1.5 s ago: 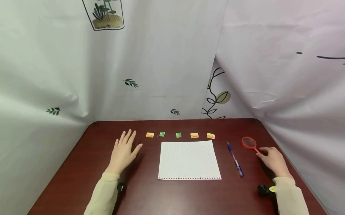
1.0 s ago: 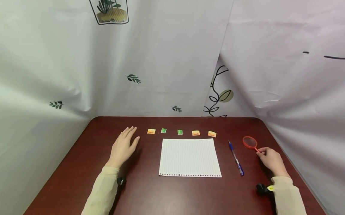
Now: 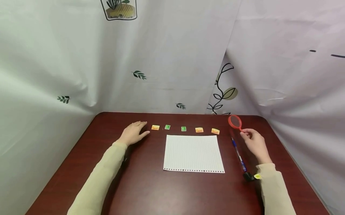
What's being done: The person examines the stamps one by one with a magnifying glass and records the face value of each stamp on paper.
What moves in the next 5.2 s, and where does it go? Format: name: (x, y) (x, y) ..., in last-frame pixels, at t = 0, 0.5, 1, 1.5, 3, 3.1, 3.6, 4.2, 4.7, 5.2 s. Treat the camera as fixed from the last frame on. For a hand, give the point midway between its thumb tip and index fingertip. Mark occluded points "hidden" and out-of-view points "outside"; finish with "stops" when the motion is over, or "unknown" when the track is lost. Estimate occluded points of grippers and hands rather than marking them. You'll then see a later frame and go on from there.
red magnifying glass: (238, 127) (208, 114) (184, 112) (169, 122) (164, 132) (164, 131) (163, 130) (176, 120) (206, 111) (240, 118)
left hand: (144, 128) (150, 132) (151, 134) stops
right hand: (242, 133) (211, 120) (185, 118) (169, 127) (164, 136) (164, 136) (165, 135) (178, 125) (207, 117) (242, 124)

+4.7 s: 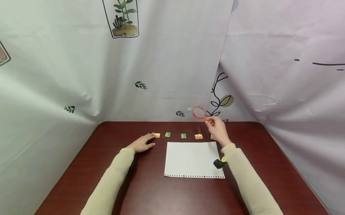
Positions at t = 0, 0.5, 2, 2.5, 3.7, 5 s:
red magnifying glass: (203, 116) (236, 123) (250, 137) stops
blue ballpoint pen: (238, 159) (238, 159) (238, 159) (238, 159) (237, 162) (227, 160)
left hand: (152, 141) (152, 142) (151, 140) (151, 146) (153, 151) (166, 158)
right hand: (205, 122) (239, 128) (251, 141) (237, 144) (232, 154) (234, 157)

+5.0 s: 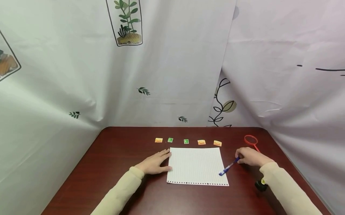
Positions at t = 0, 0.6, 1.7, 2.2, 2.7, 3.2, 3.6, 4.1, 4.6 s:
blue ballpoint pen: (231, 165) (226, 162) (218, 141) (212, 131) (213, 128) (210, 132) (205, 136) (197, 142) (194, 145)
right hand: (237, 163) (236, 164) (226, 149) (212, 143) (205, 139) (199, 139) (192, 141) (183, 146) (181, 150)

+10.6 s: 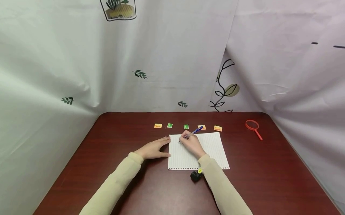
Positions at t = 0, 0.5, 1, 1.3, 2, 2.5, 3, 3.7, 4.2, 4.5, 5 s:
blue ballpoint pen: (190, 134) (191, 135) (191, 134) (190, 134) (191, 134) (191, 134) (191, 134) (196, 134) (210, 133) (223, 134) (241, 136)
right hand: (178, 140) (178, 140) (178, 140) (178, 141) (179, 141) (179, 140) (179, 140) (181, 136) (194, 131) (207, 129) (226, 131)

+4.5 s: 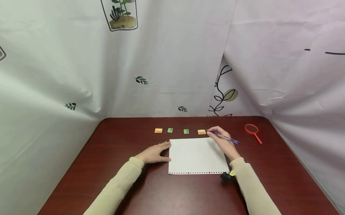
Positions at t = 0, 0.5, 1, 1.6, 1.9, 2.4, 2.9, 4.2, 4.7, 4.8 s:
blue ballpoint pen: (223, 137) (239, 139) (246, 145) (242, 152) (239, 154) stops
right hand: (206, 133) (226, 134) (237, 139) (237, 146) (237, 147) (236, 149) (236, 149) (258, 138) (255, 138) (254, 139)

